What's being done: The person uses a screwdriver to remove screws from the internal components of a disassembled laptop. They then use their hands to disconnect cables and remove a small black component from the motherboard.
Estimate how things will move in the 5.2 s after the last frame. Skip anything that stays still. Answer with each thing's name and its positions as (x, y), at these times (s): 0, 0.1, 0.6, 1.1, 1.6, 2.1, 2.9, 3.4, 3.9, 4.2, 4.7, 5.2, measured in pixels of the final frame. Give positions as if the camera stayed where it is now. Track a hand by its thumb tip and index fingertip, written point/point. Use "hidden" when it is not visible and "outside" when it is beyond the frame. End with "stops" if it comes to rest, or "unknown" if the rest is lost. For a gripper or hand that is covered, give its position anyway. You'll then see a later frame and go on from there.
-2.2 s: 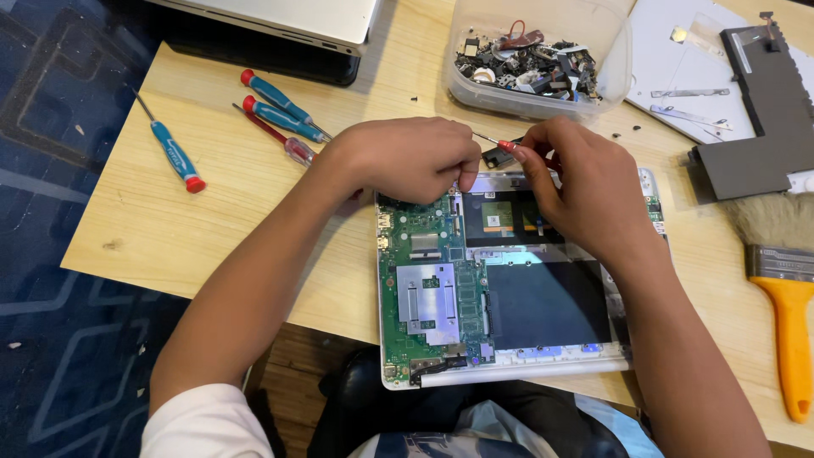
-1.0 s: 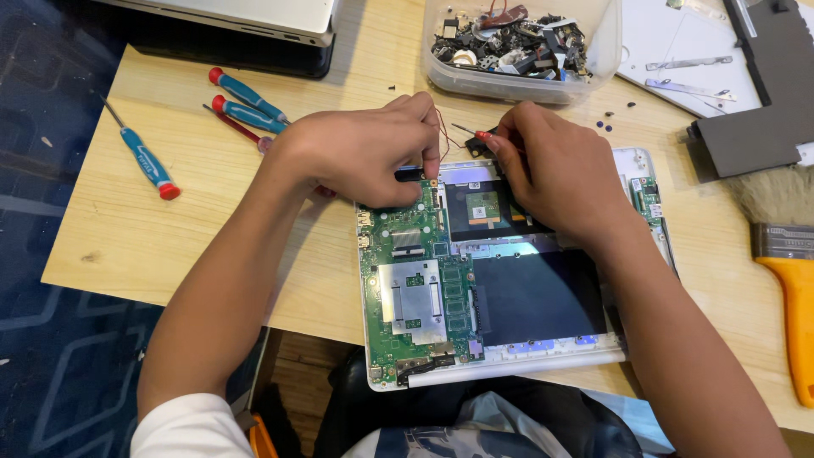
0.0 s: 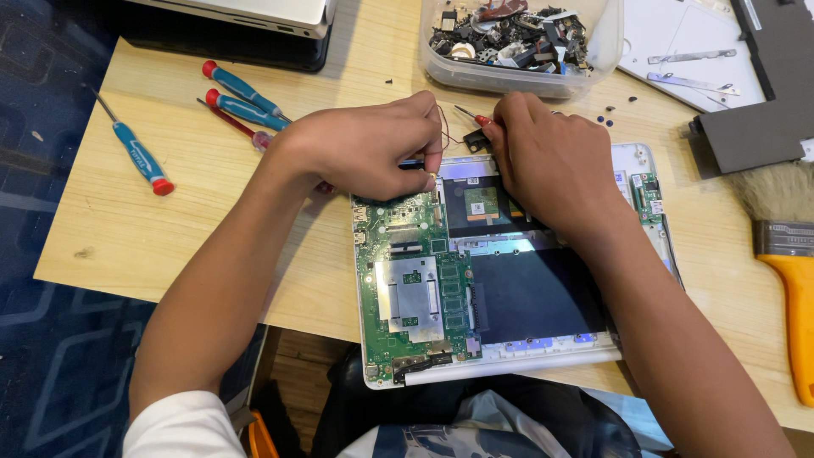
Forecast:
small red precision screwdriver: (485, 122) (484, 121) (484, 121) (518, 104) (507, 248) (500, 249) (496, 252) (488, 255) (480, 258) (476, 260) hidden hidden
left hand: (424, 182)/(417, 173) (426, 178)/(418, 177) (432, 176)/(415, 176) (433, 182)/(422, 176) (448, 170)/(434, 162) (451, 177)/(431, 165) stops
right hand: (490, 122)/(504, 129) (489, 123)/(505, 126) (492, 121)/(506, 126) (528, 110)/(542, 111) (517, 252)/(533, 251) (510, 246)/(527, 249) (505, 250)/(541, 255) (520, 235)/(531, 280) (509, 252)/(516, 264) (540, 236)/(546, 275) (495, 251)/(500, 278) (518, 233)/(512, 257)

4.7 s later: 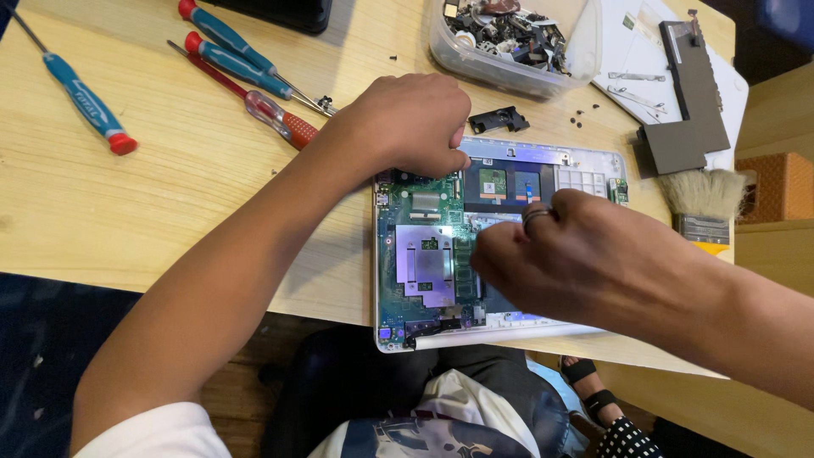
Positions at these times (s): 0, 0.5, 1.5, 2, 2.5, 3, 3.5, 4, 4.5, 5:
small red precision screwdriver: hidden hidden hidden hidden (505, 244) (505, 244) (550, 214) (529, 146) (500, 157) (500, 157)
left hand: (460, 162)/(444, 150) (461, 164)/(443, 153) (461, 162)/(444, 150) (458, 162)/(440, 153) (464, 166)/(442, 148) (464, 165)/(446, 147) (499, 208)/(505, 189) (393, 121)/(385, 130) (278, 142)/(274, 165) (263, 195)/(271, 182)
right hand: (520, 235)/(526, 260) (540, 218)/(534, 241) (537, 216)/(542, 246) (499, 234)/(547, 244) (504, 254)/(558, 253) (502, 236)/(548, 243) (557, 209)/(594, 211) (542, 143)/(547, 151) (509, 157)/(514, 162) (511, 159)/(515, 159)

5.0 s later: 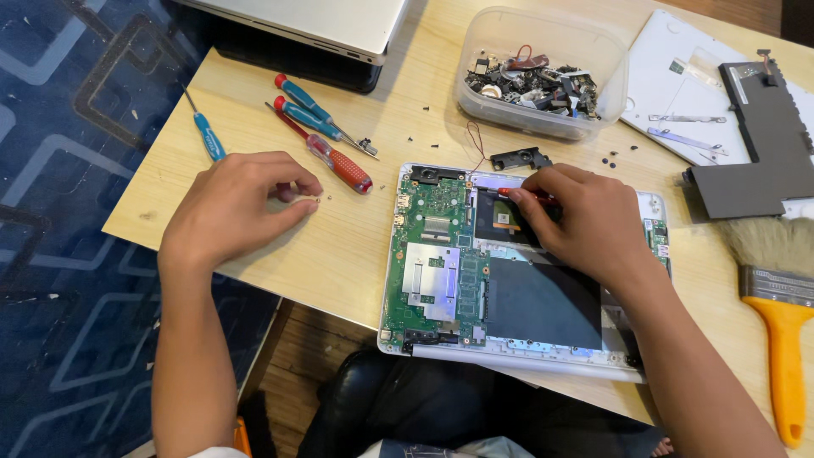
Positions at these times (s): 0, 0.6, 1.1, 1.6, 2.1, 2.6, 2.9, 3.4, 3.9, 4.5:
small red precision screwdriver: (509, 192) (511, 196) (557, 179) (498, 324) (485, 326) hidden hidden hidden hidden hidden
left hand: (302, 210)/(310, 201) (393, 135)/(385, 148) (505, 227)/(495, 190) (492, 301)/(511, 208) (480, 314)/(514, 204) (481, 313)/(512, 204) (484, 315)/(511, 205) (488, 313)/(514, 202) stops
right hand: (517, 194)/(526, 194) (514, 196)/(528, 201) (561, 183)/(569, 188) (494, 328)/(541, 335) (481, 325)/(522, 333) (494, 332)/(495, 331) (502, 345)/(501, 335) (474, 338)/(505, 374) (527, 375)/(508, 351) (497, 366)/(533, 362)

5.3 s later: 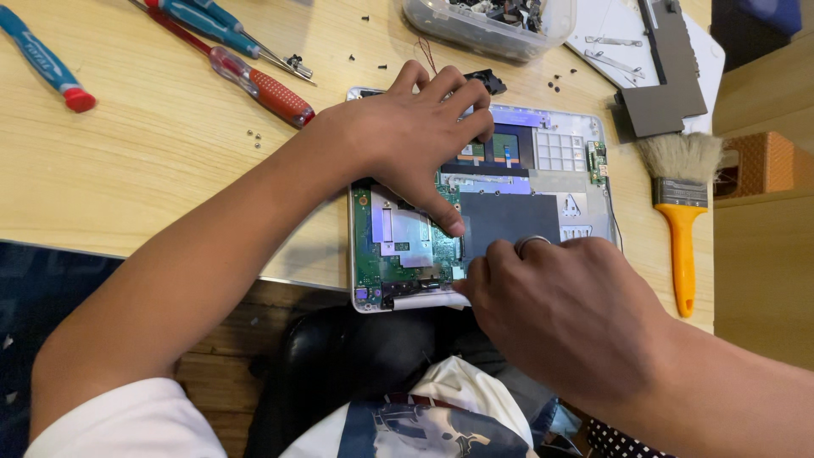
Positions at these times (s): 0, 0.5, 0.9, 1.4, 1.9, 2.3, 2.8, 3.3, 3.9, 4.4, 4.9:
small red precision screwdriver: hidden hidden hidden hidden (527, 216) (510, 136) (486, 131) (476, 139) (429, 262) (407, 281) (402, 285)
left hand: (458, 240)/(476, 136) (457, 236)/(475, 141) (456, 235)/(476, 141) (458, 232)/(482, 142) (467, 165)/(495, 177) (477, 126)/(462, 140) (262, 112)/(260, 118) (238, 148)/(241, 144) (376, 298)/(370, 252) (374, 317)/(370, 275) (374, 315)/(383, 284)
right hand: (494, 283)/(502, 295) (490, 274)/(487, 275) (489, 261)/(481, 277) (498, 269)/(482, 259) (535, 219)/(560, 226) (514, 145)/(527, 147) (489, 137)/(497, 136) (481, 144)/(487, 144) (436, 269)/(437, 255) (419, 291)/(440, 272) (417, 291)/(444, 278)

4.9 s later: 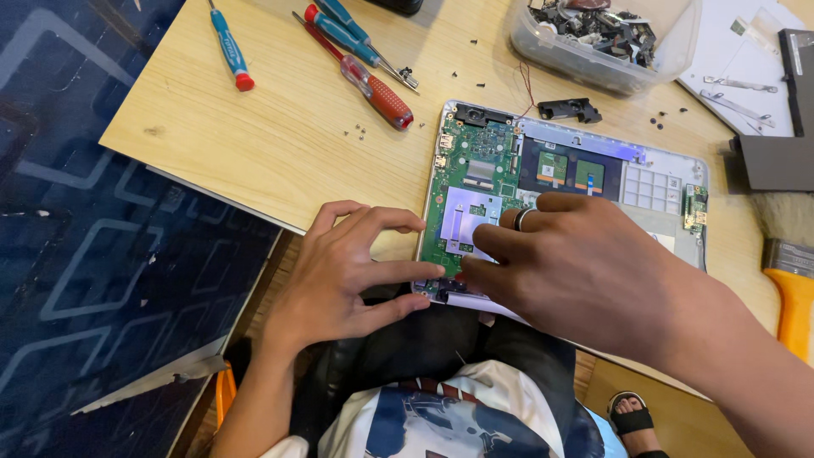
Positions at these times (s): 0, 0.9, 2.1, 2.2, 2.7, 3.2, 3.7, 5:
small red precision screwdriver: (460, 276) hidden hidden hidden hidden hidden hidden (515, 262)
left hand: (430, 298)/(443, 272) (428, 300)/(430, 284) (410, 295)/(401, 288) (417, 298)/(411, 282) (418, 302)/(421, 285) (425, 296)/(421, 280) (433, 296)/(424, 290) (339, 143)/(341, 138)
right hand: (473, 285)/(502, 278) (500, 279)/(505, 329) (450, 280)/(452, 318) (455, 280)/(449, 307) (471, 277)/(472, 327) (457, 271)/(459, 315) (481, 282)/(482, 325) (552, 255)/(575, 278)

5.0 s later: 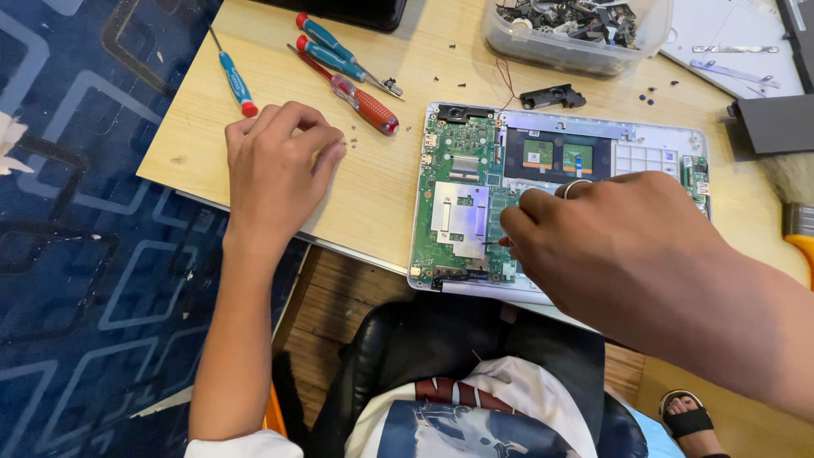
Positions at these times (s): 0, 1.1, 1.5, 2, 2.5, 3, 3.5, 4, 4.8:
small red precision screwdriver: (506, 242) (559, 144) (570, 144) (485, 191) (455, 182) (453, 180) hidden hidden hidden
left hand: (338, 150)/(338, 145) (442, 225)/(431, 188) (399, 219)/(423, 186) (421, 216)/(424, 189) (418, 216)/(431, 191) (413, 220)/(433, 188) (408, 215)/(424, 197) (405, 225)/(411, 215) (403, 221)/(413, 204)
right hand: (541, 231)/(566, 251) (569, 152)/(553, 186) (581, 153)/(551, 179) (491, 194)/(503, 185) (455, 182)/(471, 177) (452, 177)/(476, 175) (441, 169)/(468, 191) (411, 183)/(434, 200) (425, 177)/(454, 198)

